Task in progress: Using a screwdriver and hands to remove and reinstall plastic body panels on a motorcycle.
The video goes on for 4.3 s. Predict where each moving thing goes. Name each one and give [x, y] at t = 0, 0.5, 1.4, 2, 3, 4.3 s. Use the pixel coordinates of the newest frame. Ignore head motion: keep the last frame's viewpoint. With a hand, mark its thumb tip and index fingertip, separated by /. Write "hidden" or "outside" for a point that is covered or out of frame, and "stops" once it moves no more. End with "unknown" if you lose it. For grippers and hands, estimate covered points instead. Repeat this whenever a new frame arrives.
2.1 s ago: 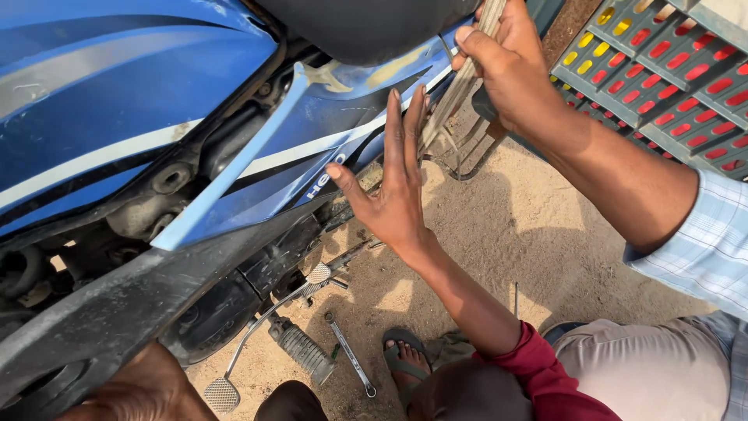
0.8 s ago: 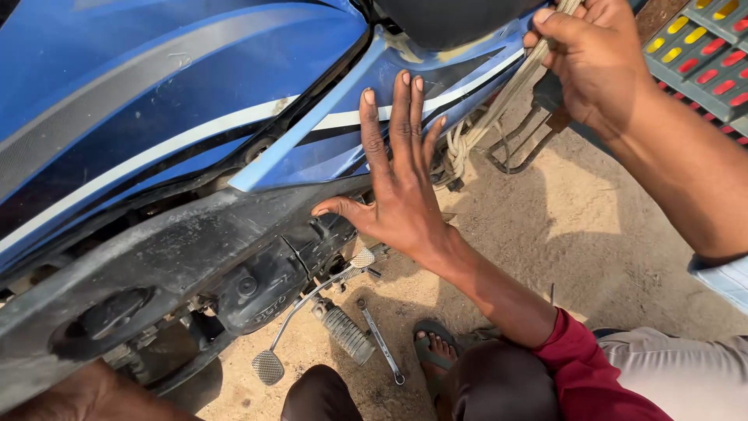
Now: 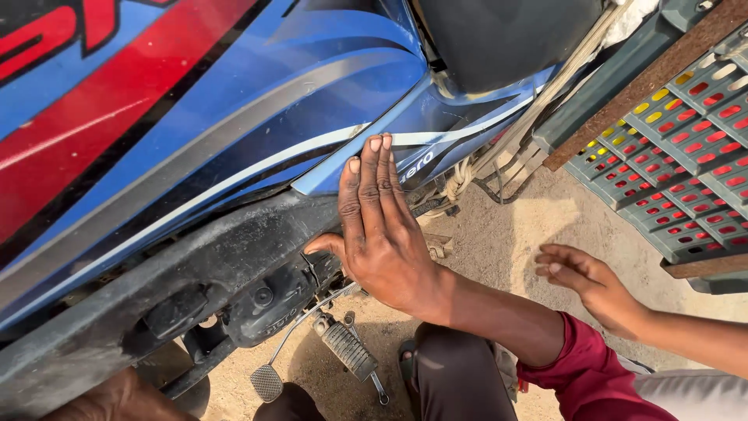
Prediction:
blue and black motorcycle side panel: [330, 199] [322, 191] [329, 195] [325, 199] [270, 214] [337, 191]
left hand: [66, 373]/outside [49, 329]/outside [68, 312]/outside [68, 316]/outside [56, 327]/outside [47, 313]/outside
right hand: [306, 250]/[351, 165] [302, 235]/[342, 151] [180, 279]/[214, 281] [187, 263]/[216, 285] [49, 372]/[11, 292] [143, 344]/[126, 251]

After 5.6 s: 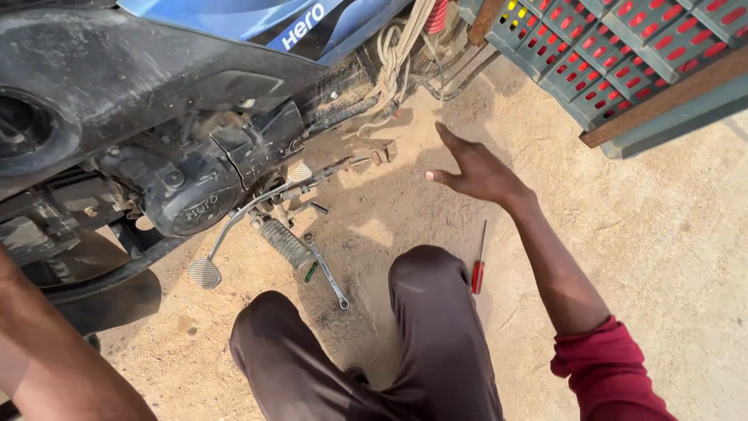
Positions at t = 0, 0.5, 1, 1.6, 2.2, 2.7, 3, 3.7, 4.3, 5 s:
blue and black motorcycle side panel: hidden [282, 112] [281, 110] [286, 96] [254, 72] [256, 68] [283, 91] [303, 92] [284, 84] [265, 83]
right hand: [428, 180]/[442, 124] [340, 122]/[338, 100] [335, 97]/[325, 94] [350, 84]/[338, 65] [440, 43]/[448, 41] [409, 41]/[406, 49] [437, 52]/[419, 55] [433, 58]/[417, 27] [423, 52]/[403, 57] [416, 43]/[410, 69]

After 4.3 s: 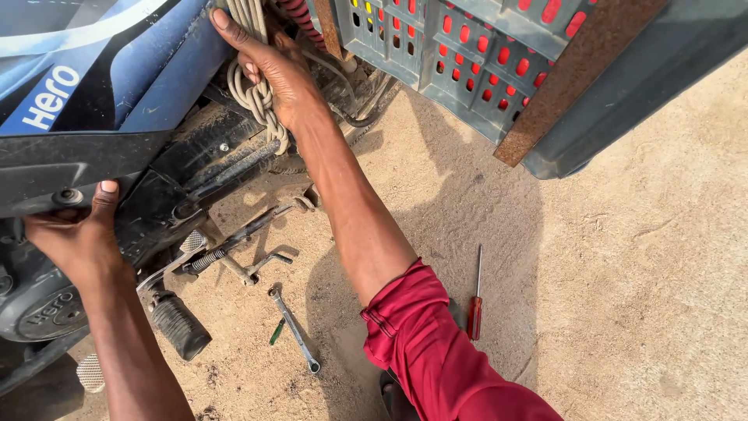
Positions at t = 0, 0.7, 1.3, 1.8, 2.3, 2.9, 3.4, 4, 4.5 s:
blue and black motorcycle side panel: [29, 134] [22, 137] [48, 130] [68, 145] [62, 162] [66, 136] [54, 147] outside [64, 164]
left hand: [116, 185]/[52, 177] [122, 189]/[50, 189] [138, 187]/[43, 176] [151, 199]/[40, 217] [152, 204]/[47, 217] [142, 182]/[44, 196] [126, 206]/[33, 224] [117, 209]/[48, 205] [78, 198]/[72, 205]
right hand: [220, 41]/[230, 53] [221, 32]/[251, 65] [214, 47]/[233, 31] [237, 57]/[251, 25] [302, 22]/[276, 17] [275, 29]/[261, 10] [267, 25]/[242, 31] [197, 75]/[214, 39] [231, 54]/[251, 15]

